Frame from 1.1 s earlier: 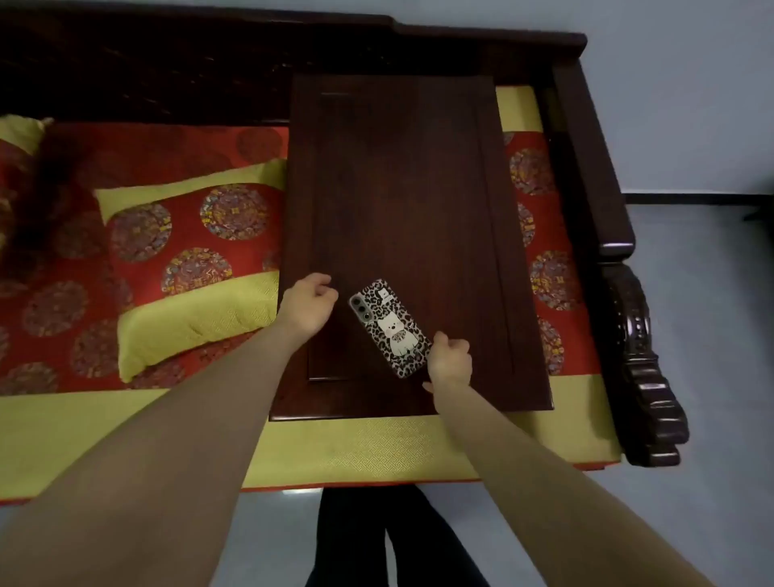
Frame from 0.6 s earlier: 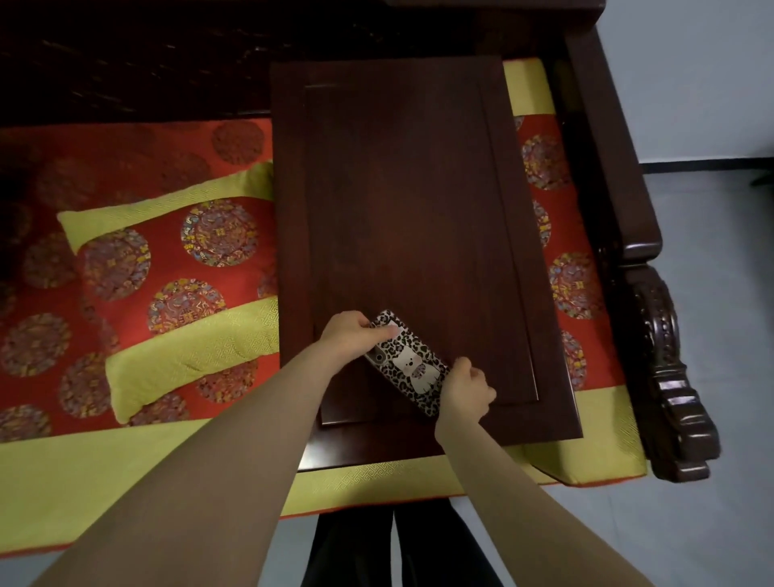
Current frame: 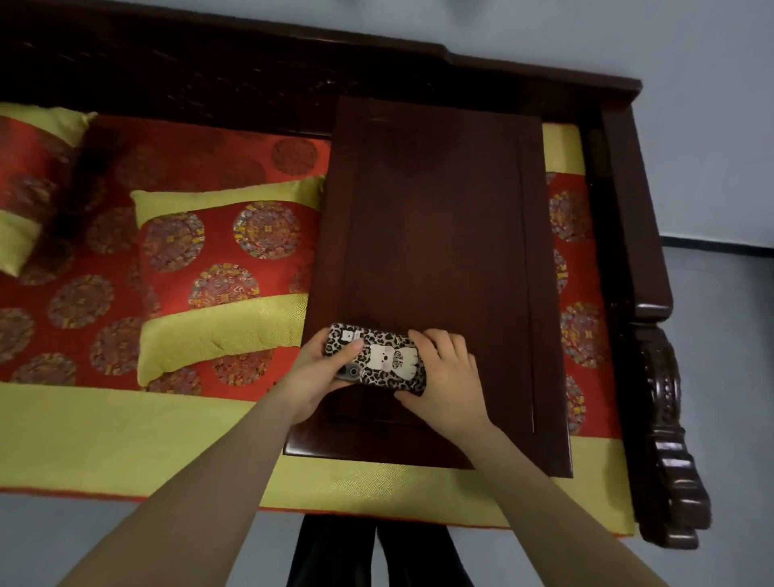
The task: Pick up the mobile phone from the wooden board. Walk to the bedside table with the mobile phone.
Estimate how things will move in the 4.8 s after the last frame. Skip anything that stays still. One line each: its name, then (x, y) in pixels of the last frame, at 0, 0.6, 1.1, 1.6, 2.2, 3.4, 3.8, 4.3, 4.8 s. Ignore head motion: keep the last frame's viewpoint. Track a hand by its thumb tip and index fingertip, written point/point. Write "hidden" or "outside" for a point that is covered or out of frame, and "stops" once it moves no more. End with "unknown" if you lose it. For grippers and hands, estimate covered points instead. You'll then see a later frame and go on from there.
phone in leopard-print case: (376, 358) outside outside outside outside outside outside outside outside
left hand: (363, 343)/(358, 331) outside outside outside outside outside outside outside outside
right hand: (397, 392)/(412, 331) outside outside outside outside outside outside outside outside

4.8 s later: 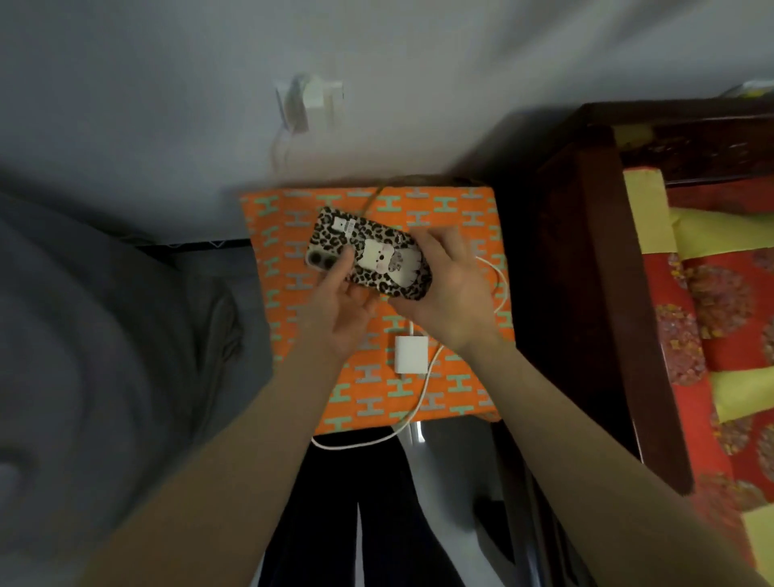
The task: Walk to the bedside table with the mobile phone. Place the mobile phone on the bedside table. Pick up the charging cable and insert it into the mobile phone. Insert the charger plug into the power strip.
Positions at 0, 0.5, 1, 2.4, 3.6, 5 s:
phone in leopard-print case: (369, 253) (283, 264) (285, 274) (311, 267) (339, 324) (339, 324)
white charging cable: (418, 403) (418, 403) (376, 418) (414, 415) (426, 386) (427, 385)
white charger plug: (411, 355) (411, 355) (411, 355) hidden (439, 245) (426, 252)
left hand: (359, 253)/(368, 248) (258, 254)/(267, 250) (257, 264)/(278, 257) (287, 253)/(290, 242) (396, 271)/(398, 236) (391, 269)/(394, 239)
right hand: (389, 298)/(415, 232) (349, 324)/(353, 337) (344, 316)/(339, 313) (364, 309)/(358, 311) (426, 244)/(452, 229) (410, 258)/(434, 243)

